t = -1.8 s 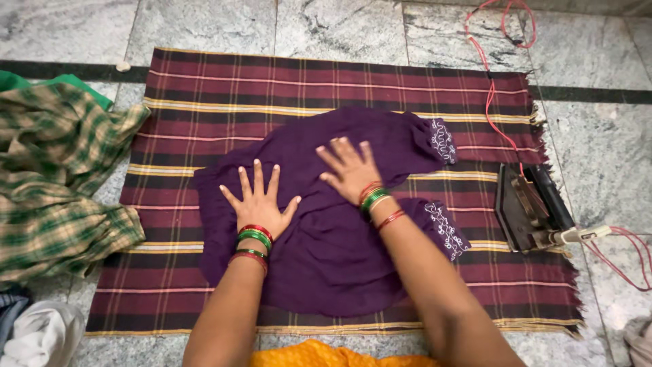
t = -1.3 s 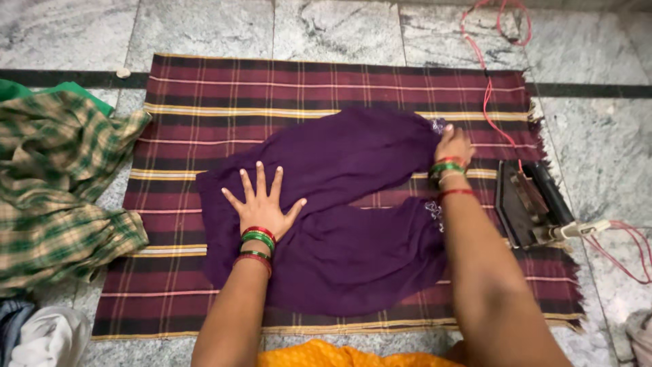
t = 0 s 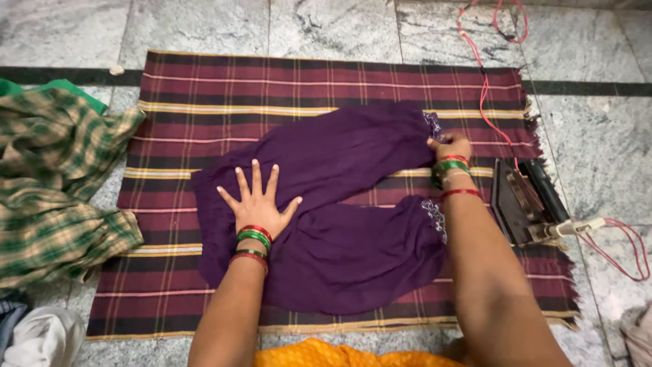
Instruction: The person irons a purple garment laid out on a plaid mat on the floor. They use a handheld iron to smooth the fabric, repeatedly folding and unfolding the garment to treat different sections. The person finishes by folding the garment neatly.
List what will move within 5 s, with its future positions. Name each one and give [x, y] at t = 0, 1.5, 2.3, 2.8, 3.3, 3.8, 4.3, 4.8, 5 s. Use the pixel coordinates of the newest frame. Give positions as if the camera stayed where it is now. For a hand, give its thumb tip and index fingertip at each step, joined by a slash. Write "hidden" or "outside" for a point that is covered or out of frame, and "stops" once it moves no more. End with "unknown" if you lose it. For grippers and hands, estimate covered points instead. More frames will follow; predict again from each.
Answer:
black electric iron with red cord: [527, 202] [514, 202] [417, 155] [387, 155] [359, 136] [370, 154] [388, 151] [320, 155] [349, 145]
left hand: [299, 200]/[274, 164] [302, 202]/[274, 166] [301, 203]/[274, 167] [299, 202]/[272, 167] [301, 201]/[270, 165] [300, 200]/[270, 164] [300, 201]/[252, 166] stops
right hand: [433, 138]/[447, 136] [500, 177]/[526, 180] [409, 136]/[440, 117] [376, 140]/[398, 125] [351, 114]/[373, 106] [359, 133]/[384, 123] [373, 135]/[399, 120] [308, 135]/[330, 123] [338, 122]/[360, 115]

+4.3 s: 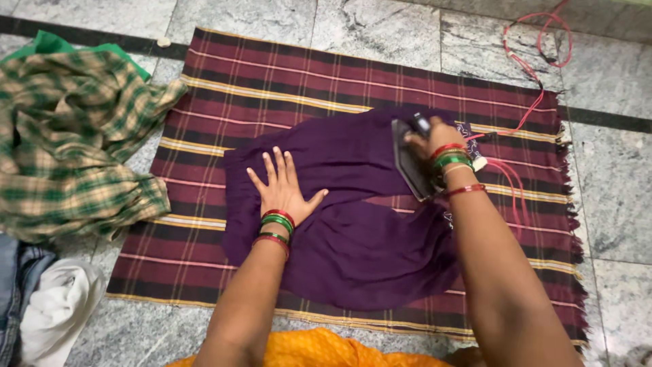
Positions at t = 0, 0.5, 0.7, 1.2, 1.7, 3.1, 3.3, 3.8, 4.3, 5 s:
black electric iron with red cord: [420, 157] [352, 152] [380, 146] [422, 161] [359, 151] [340, 176] [307, 160] [420, 149] [359, 186] [303, 198]
left hand: [325, 193]/[284, 153] [326, 193]/[285, 153] [328, 194]/[286, 154] [325, 193]/[284, 153] [325, 192]/[284, 153] [275, 187]/[251, 159] [275, 187]/[251, 159] [274, 190]/[250, 161] [241, 216]/[210, 179] [227, 207]/[208, 186]
right hand: [405, 140]/[432, 129] [341, 131]/[364, 122] [371, 123]/[395, 118] [410, 145]/[436, 135] [345, 130]/[368, 121] [317, 172]/[333, 149] [288, 148]/[310, 133] [409, 124]/[437, 122] [338, 184]/[352, 158] [284, 202]/[295, 178]

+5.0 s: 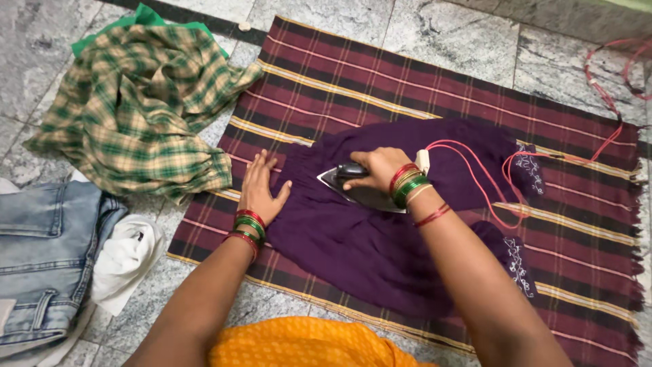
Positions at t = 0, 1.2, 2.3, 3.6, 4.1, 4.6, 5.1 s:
black electric iron with red cord: [365, 186] [443, 182] [485, 156] [470, 162] [469, 152] [516, 173] [570, 219]
left hand: [288, 183]/[274, 160] [286, 182]/[289, 160] [286, 180]/[288, 157] [292, 173]/[292, 153] [390, 193]/[379, 158] stops
right hand: [345, 187]/[358, 165] [423, 171]/[443, 145] [473, 132]/[503, 127] [458, 136]/[488, 137] [458, 128]/[485, 130] [509, 143]/[536, 149] [562, 191]/[597, 197]

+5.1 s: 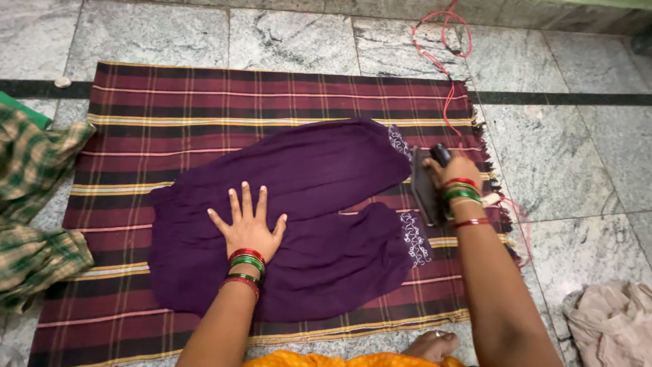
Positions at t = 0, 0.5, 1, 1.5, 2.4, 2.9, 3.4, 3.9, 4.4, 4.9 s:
purple pants with embroidered cuffs: [290, 217] [290, 217] [290, 217] [294, 216] [266, 172] [280, 214] [283, 219] [298, 198] [319, 196] [311, 187]
black electric iron with red cord: [436, 185] [460, 171] stops
left hand: [282, 216]/[261, 187] [280, 215]/[259, 185] [281, 214]/[259, 184] [183, 187]/[159, 170] [161, 156]/[158, 140] [136, 220]/[145, 202] [113, 175]/[132, 187] [194, 205]/[174, 189] [225, 174]/[225, 166] [230, 156]/[235, 142]
right hand: [424, 162]/[451, 159] [447, 155]/[481, 133] [377, 188]/[386, 178] [376, 149]/[392, 137] [385, 136]/[394, 128] [427, 213]/[413, 209] [404, 195]/[418, 186] [415, 167]/[437, 146] [249, 235]/[258, 193] [301, 204]/[299, 192]

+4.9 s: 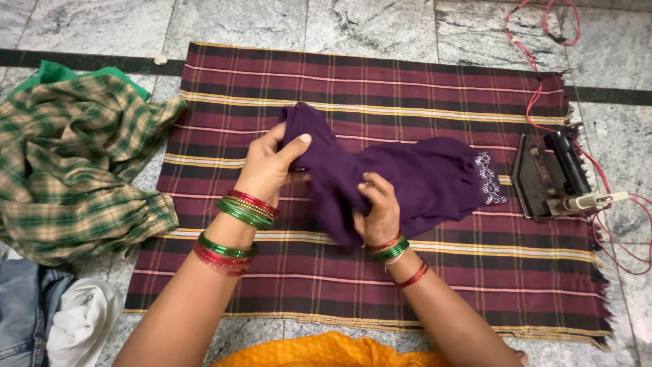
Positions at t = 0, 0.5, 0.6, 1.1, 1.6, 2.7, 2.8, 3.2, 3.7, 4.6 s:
purple pants with embroidered cuffs: [377, 178] [403, 138] [419, 134] [391, 112] [373, 179] [352, 171] stops
left hand: [303, 141]/[307, 129] [385, 64]/[385, 47] [425, 49]/[418, 21] [290, 57]/[299, 8] [223, 137]/[217, 138] [238, 184]/[220, 173] [239, 187]/[222, 175] [241, 187]/[223, 174] [240, 189]/[217, 173] [354, 180]/[337, 152]
right hand: [363, 195]/[364, 183] [396, 195]/[406, 179] [378, 198]/[405, 176] [486, 158]/[498, 146] [532, 149]/[534, 117] [474, 162]/[510, 162] [462, 168]/[495, 168] [440, 175]/[436, 155] [352, 174]/[359, 147] [429, 152]/[443, 132]

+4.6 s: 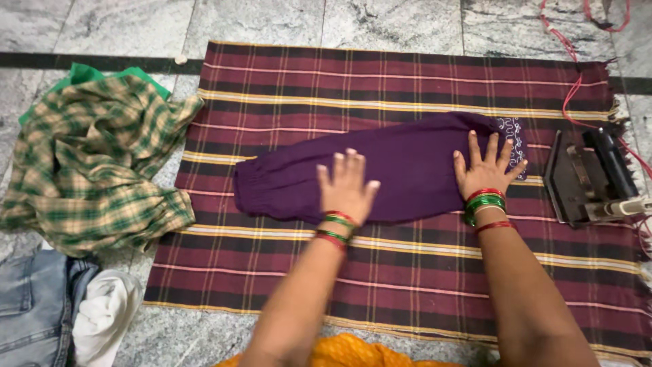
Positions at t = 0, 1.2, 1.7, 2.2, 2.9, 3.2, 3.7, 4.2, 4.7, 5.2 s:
black electric iron with red cord: [591, 177] [591, 177] [591, 177] [581, 176] [571, 187] [567, 202] [585, 181] [494, 175] [514, 151] [471, 166]
left hand: [376, 183]/[358, 153] [312, 185]/[293, 154] [326, 185]/[289, 155] [325, 184]/[289, 155] stops
right hand: [456, 154]/[472, 132] [471, 147]/[486, 124] [489, 136]/[510, 113] [590, 145]/[623, 150] [567, 162]/[602, 146] [551, 183]/[574, 189] [577, 171]/[590, 183] [485, 147]/[519, 158] [508, 129]/[541, 131] [460, 146]/[493, 139]

